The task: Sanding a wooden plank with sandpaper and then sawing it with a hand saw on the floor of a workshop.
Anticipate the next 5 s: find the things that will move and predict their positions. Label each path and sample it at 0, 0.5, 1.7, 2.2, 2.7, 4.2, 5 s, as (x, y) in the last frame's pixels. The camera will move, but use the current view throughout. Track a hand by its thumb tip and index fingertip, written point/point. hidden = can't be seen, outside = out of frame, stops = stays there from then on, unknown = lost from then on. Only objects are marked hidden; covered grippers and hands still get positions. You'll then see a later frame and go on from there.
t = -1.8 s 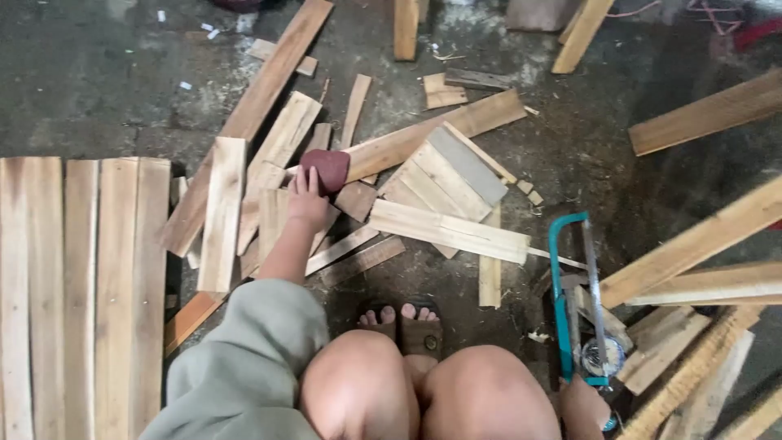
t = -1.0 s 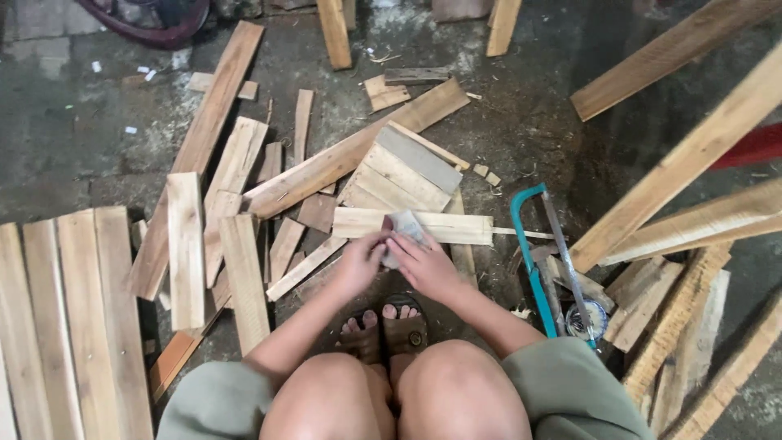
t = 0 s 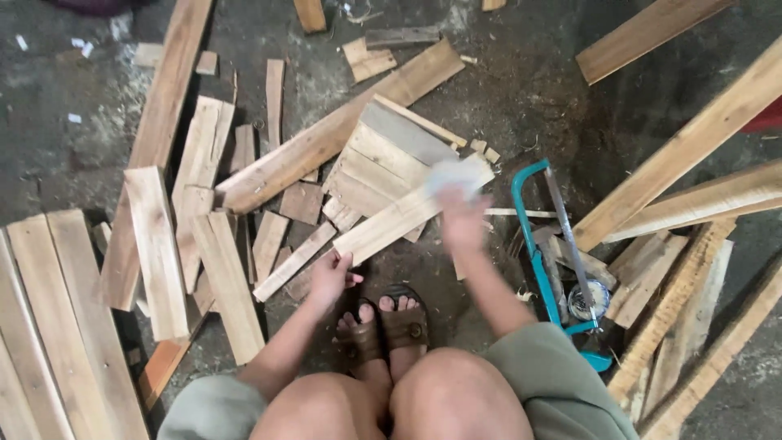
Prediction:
maroon sandpaper sheet with grey printed back: (453, 180) (377, 233) (381, 238) (378, 239) (367, 260) (463, 198) (379, 249)
short pale wooden plank: (413, 210) (411, 211) (412, 218) (412, 226) (409, 225) (404, 242) (408, 242)
left hand: (346, 252)/(348, 263) (343, 264)/(343, 272) (342, 266)/(341, 275) (341, 273)/(338, 285) (339, 274)/(337, 284) (332, 285)/(322, 282) (325, 303)/(320, 291)
right hand: (446, 211)/(443, 194) (396, 240)/(403, 231) (396, 246)/(386, 238) (394, 249)/(404, 237) (389, 261)/(391, 248) (455, 227)/(457, 208) (404, 260)/(384, 253)

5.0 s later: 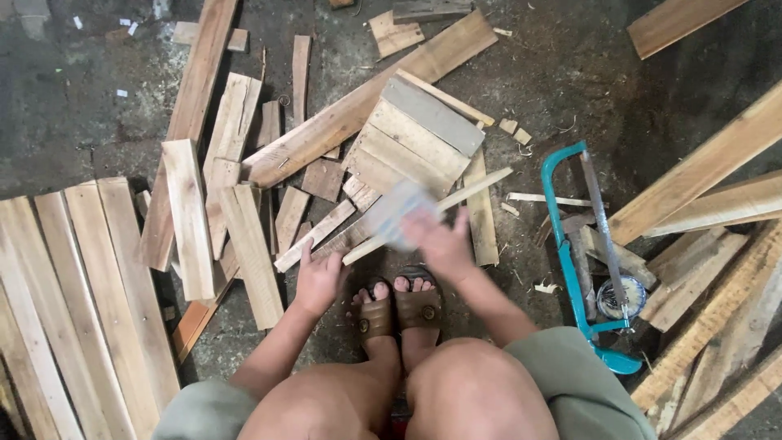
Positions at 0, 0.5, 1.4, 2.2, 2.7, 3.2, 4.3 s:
maroon sandpaper sheet with grey printed back: (401, 214) (475, 199) (459, 193) (467, 163) (402, 211) (431, 199) (490, 159)
short pale wooden plank: (434, 210) (423, 232) (427, 229) (428, 206) (429, 205) (434, 213) (426, 214)
left hand: (347, 264)/(343, 252) (341, 259)/(345, 251) (352, 257)/(362, 253) (349, 236)/(351, 229) (349, 239)/(350, 232) (354, 241)/(354, 233) (368, 250)/(362, 243)
right hand: (425, 227)/(406, 219) (475, 223)/(469, 209) (460, 218)/(453, 204) (462, 193)/(472, 177) (425, 217)/(450, 217) (454, 213)/(450, 205) (482, 195)/(478, 171)

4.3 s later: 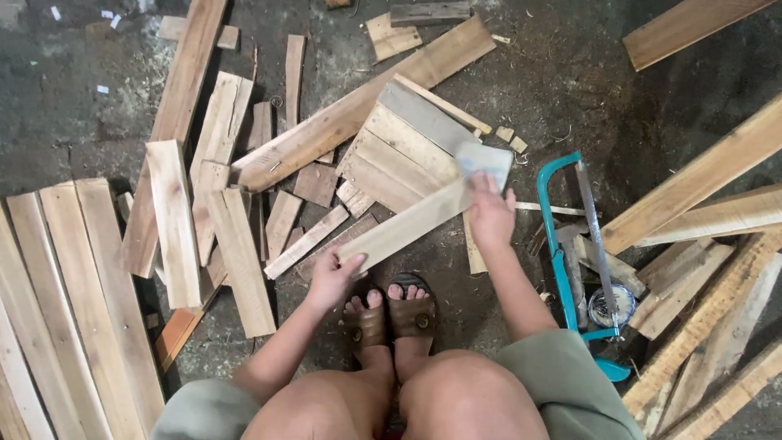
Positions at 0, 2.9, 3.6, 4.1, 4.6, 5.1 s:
maroon sandpaper sheet with grey printed back: (484, 165) (418, 232) (473, 220) (473, 217) (490, 188) (379, 226)
short pale wooden plank: (418, 220) (439, 233) (427, 244) (425, 244) (421, 228) (427, 218)
left hand: (359, 256)/(353, 248) (376, 279)/(380, 266) (357, 282)/(355, 241) (346, 256)/(363, 255) (365, 253)/(365, 245) (364, 254)/(363, 244)
right hand: (475, 201)/(472, 176) (442, 259)/(427, 249) (473, 245)/(471, 231) (473, 241)/(470, 229) (484, 218)/(477, 207) (395, 250)/(375, 237)

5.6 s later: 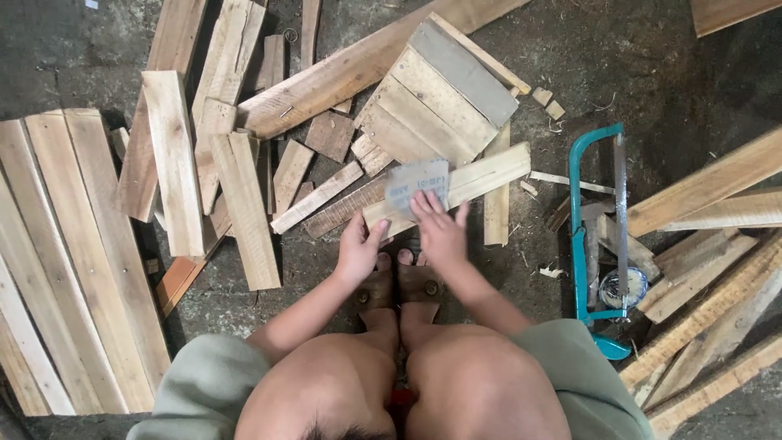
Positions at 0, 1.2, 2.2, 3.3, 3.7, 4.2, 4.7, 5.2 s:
maroon sandpaper sheet with grey printed back: (417, 188) (489, 165) (428, 202) (518, 173) (512, 173) (532, 177) (462, 192) (435, 213)
short pale wooden plank: (453, 187) (443, 200) (460, 196) (451, 197) (452, 195) (452, 196) (454, 197) (463, 193)
right hand: (421, 217)/(408, 199) (472, 197)/(473, 178) (453, 226)/(431, 206) (501, 201)/(498, 185) (495, 192)/(535, 189) (512, 192)/(515, 175) (469, 209)/(469, 194) (454, 223)/(442, 208)

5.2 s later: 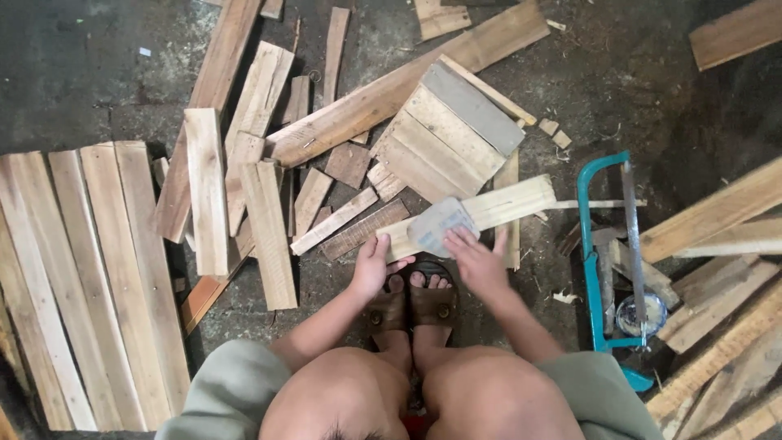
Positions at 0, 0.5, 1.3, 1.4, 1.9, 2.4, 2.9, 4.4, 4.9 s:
maroon sandpaper sheet with grey printed back: (442, 227) (446, 220) (509, 192) (544, 191) (499, 199) (350, 141) stops
short pale wooden plank: (472, 215) (470, 213) (460, 216) (462, 218) (461, 224) (457, 227) (455, 208) (468, 157) (459, 187)
teal hacksaw: (611, 265) (611, 265) (611, 265) (611, 265) (611, 265) (611, 265) (611, 265) (599, 266) (627, 217)
left hand: (383, 236)/(389, 234) (380, 234)/(382, 232) (379, 234)/(380, 231) (380, 235)/(383, 233) (386, 237)/(389, 234) (380, 241)/(385, 237) (378, 232)/(385, 227) (441, 183)/(416, 139) (434, 209)/(448, 176)
right hand: (466, 245)/(453, 231) (472, 240)/(457, 227) (509, 227)/(504, 212) (535, 220)/(540, 204) (530, 198)/(533, 185) (434, 198)/(425, 178) (638, 300)/(622, 285) (595, 346)/(611, 334) (637, 336)/(623, 325)

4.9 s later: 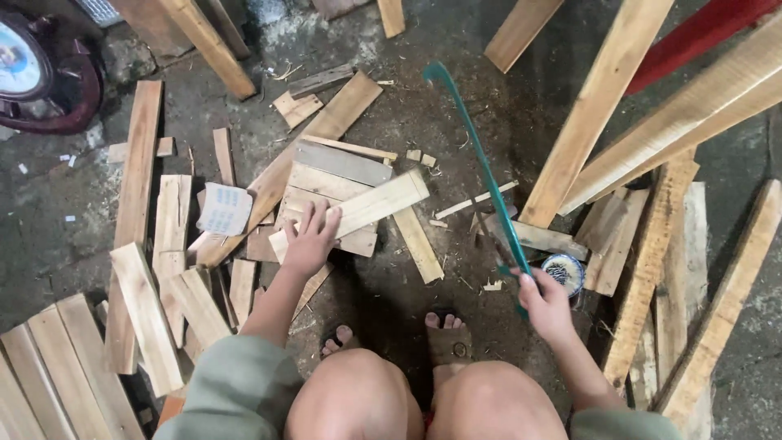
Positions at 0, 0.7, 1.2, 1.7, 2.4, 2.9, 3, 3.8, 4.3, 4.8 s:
short pale wooden plank: (351, 215) (354, 232) (355, 233) (354, 233) (353, 228) (348, 227) (350, 226) (348, 230) (342, 232) (346, 237)
teal hacksaw: (481, 189) (421, 178) (415, 180) (444, 236) (405, 180) (438, 229) (441, 230) (439, 244) (427, 242) (404, 184)
left hand: (337, 240)/(338, 210) (382, 238)/(371, 206) (380, 235)/(371, 206) (379, 237)/(370, 206) (377, 233)/(364, 203) (375, 227)/(364, 199) (376, 229)/(366, 201) (376, 189)/(353, 171) (389, 219)/(371, 191) (394, 227)/(376, 195)
right hand: (525, 277)/(513, 273) (457, 240)/(447, 261) (457, 252)/(444, 255) (486, 304)/(480, 328) (449, 238)/(446, 242) (481, 294)/(475, 313) (487, 297)/(484, 327) (485, 320)/(476, 315) (477, 314)/(473, 307) (455, 248)/(448, 261)

